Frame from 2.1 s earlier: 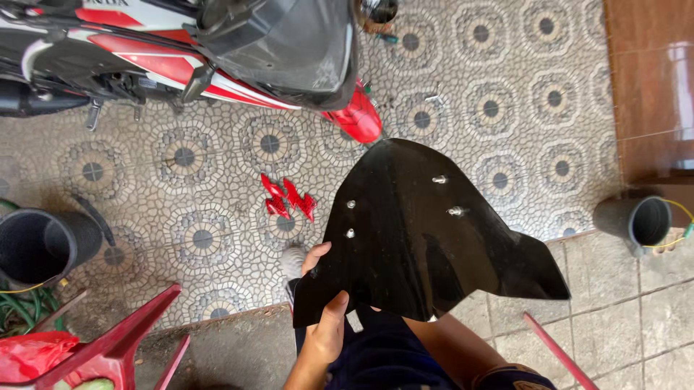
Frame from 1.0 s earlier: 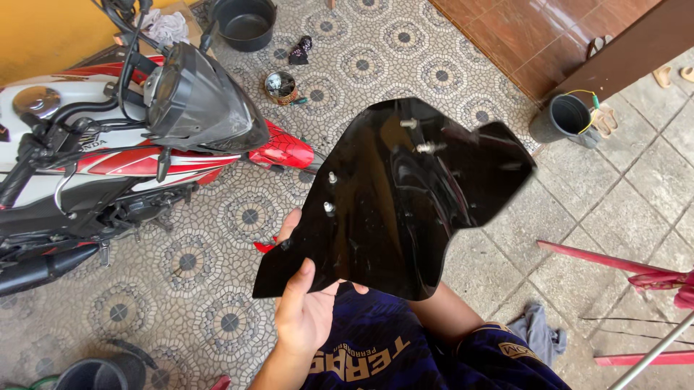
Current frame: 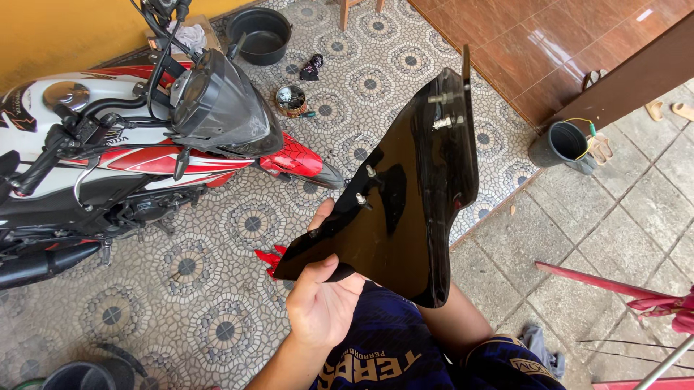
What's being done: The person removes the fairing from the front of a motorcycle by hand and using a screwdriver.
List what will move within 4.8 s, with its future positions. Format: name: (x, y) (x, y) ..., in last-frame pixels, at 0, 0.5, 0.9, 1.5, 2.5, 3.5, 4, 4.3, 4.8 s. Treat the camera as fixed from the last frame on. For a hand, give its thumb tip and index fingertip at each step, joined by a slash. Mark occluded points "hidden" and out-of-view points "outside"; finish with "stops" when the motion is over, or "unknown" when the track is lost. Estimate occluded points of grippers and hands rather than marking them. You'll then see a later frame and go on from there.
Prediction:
glossy black windscreen: (401, 195) (404, 193) (432, 165) (439, 60) outside outside outside outside outside
left hand: (328, 262)/(334, 204) (333, 256)/(333, 202) (365, 211)/(355, 166) (399, 80)/(390, 42) outside outside outside outside outside
right hand: (382, 198)/(377, 182) (383, 191)/(380, 174) (392, 174)/(387, 161) (491, 68)/(484, 60) outside outside outside outside outside

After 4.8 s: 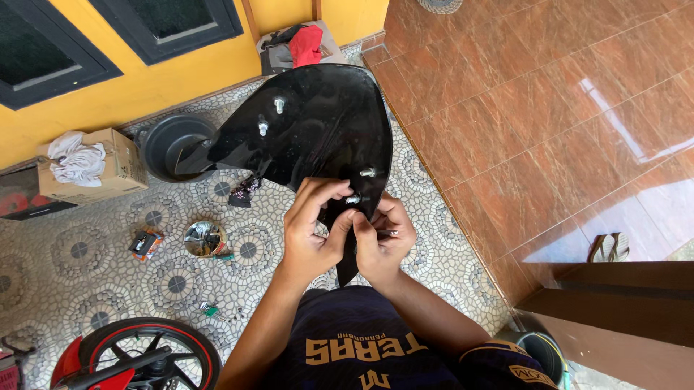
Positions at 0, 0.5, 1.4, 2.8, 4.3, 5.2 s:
glossy black windscreen: (309, 135) (298, 141) (298, 146) (363, 122) (355, 64) (290, 52)
small metal screwdriver: (389, 233) (378, 235) (373, 233) hidden hidden hidden
left hand: (354, 208)/(347, 187) (344, 205)/(318, 173) (340, 207)/(305, 173) (347, 155)/(329, 154) (344, 79)/(342, 85) (341, 97)/(349, 106)
right hand: (360, 214)/(365, 203) (349, 216)/(352, 205) (345, 214)/(348, 204) (396, 112)/(395, 118) (377, 52)/(383, 58) (381, 37)/(382, 46)

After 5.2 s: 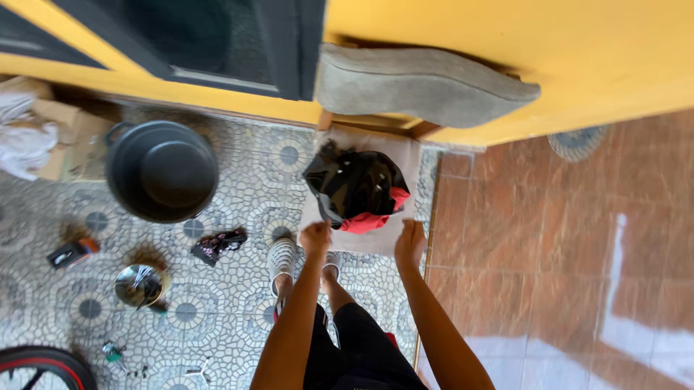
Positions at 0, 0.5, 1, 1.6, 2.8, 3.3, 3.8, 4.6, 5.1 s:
black license plate: hidden outside outside outside outside (162, 368) (182, 333) (207, 314) (165, 366)
small metal screwdriver: hidden (342, 305) outside outside hidden hidden hidden hidden hidden
left hand: (331, 217)/(331, 231) (338, 312)/(352, 310) outside outside outside outside outside outside outside
right hand: (409, 218)/(405, 219) (333, 285)/(330, 292) outside outside (162, 387)/(153, 386) (172, 363)/(173, 362) (187, 312)/(186, 308) (221, 298)/(224, 298) outside

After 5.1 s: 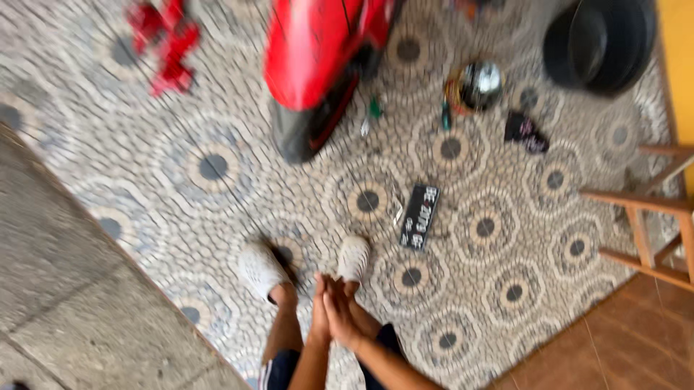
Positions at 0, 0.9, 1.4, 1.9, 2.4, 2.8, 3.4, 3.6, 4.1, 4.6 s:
left hand: (316, 277)/(343, 275) outside unknown
right hand: (331, 291)/(327, 276) outside unknown

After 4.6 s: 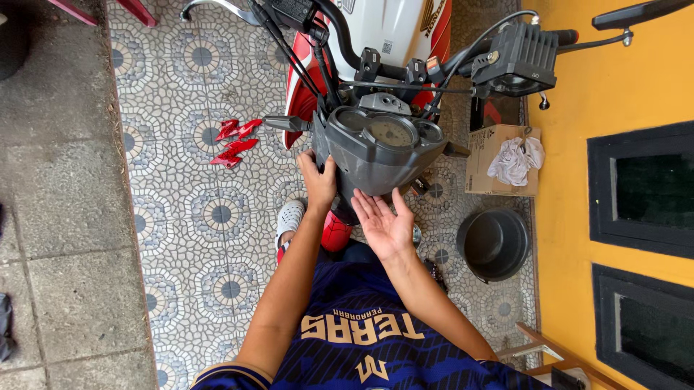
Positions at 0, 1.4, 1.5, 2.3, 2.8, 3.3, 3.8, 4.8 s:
grey headlight fairing: (367, 171) (362, 164) (361, 164) (362, 165) (359, 157) (367, 159) (378, 174) (380, 179)
left hand: (331, 156)/(317, 152) (345, 161)/(320, 153) (340, 158)/(314, 150) (336, 158)/(310, 146) (363, 180)/(306, 144) (366, 185)/(312, 144) (349, 170)/(330, 162) (344, 165)/(329, 159)
right hand: (396, 189)/(368, 190) (415, 159)/(388, 170) (414, 156)/(388, 166) (409, 157)/(387, 170) (411, 149)/(381, 171) (415, 161)/(388, 175) (426, 167)/(417, 165) (431, 162)/(426, 152)

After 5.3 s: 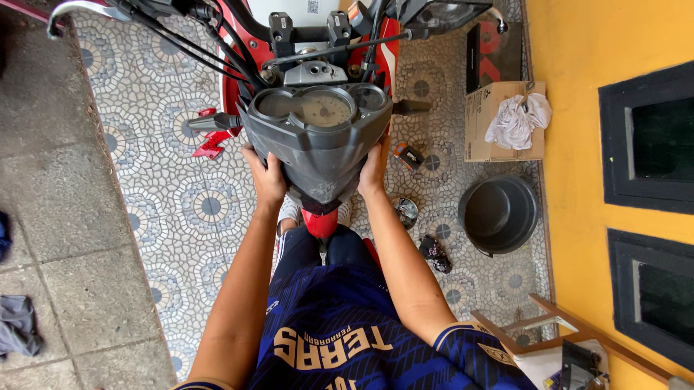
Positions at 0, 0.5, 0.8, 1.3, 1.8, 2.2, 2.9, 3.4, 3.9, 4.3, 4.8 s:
grey headlight fairing: (320, 163) (316, 157) (314, 167) (325, 161) (322, 155) (331, 153) (291, 153) (262, 142) (255, 125) (266, 114) (281, 107)
left hand: (272, 151)/(257, 140) (266, 147)/(259, 139) (266, 150)/(261, 133) (270, 144)/(264, 143) (270, 138)/(250, 128) (271, 138)/(251, 133) (265, 142)/(243, 136) (246, 134)/(239, 129) (248, 134)/(230, 120) (280, 167)/(241, 131) (299, 168)/(251, 126)
right hand: (376, 138)/(376, 125) (374, 134)/(373, 127) (371, 140)/(371, 125) (379, 136)/(374, 122) (385, 130)/(376, 119) (394, 128)/(383, 122) (389, 157)/(394, 146) (253, 163)/(230, 133) (301, 159)/(260, 107) (309, 146)/(256, 87) (317, 140)/(279, 107)

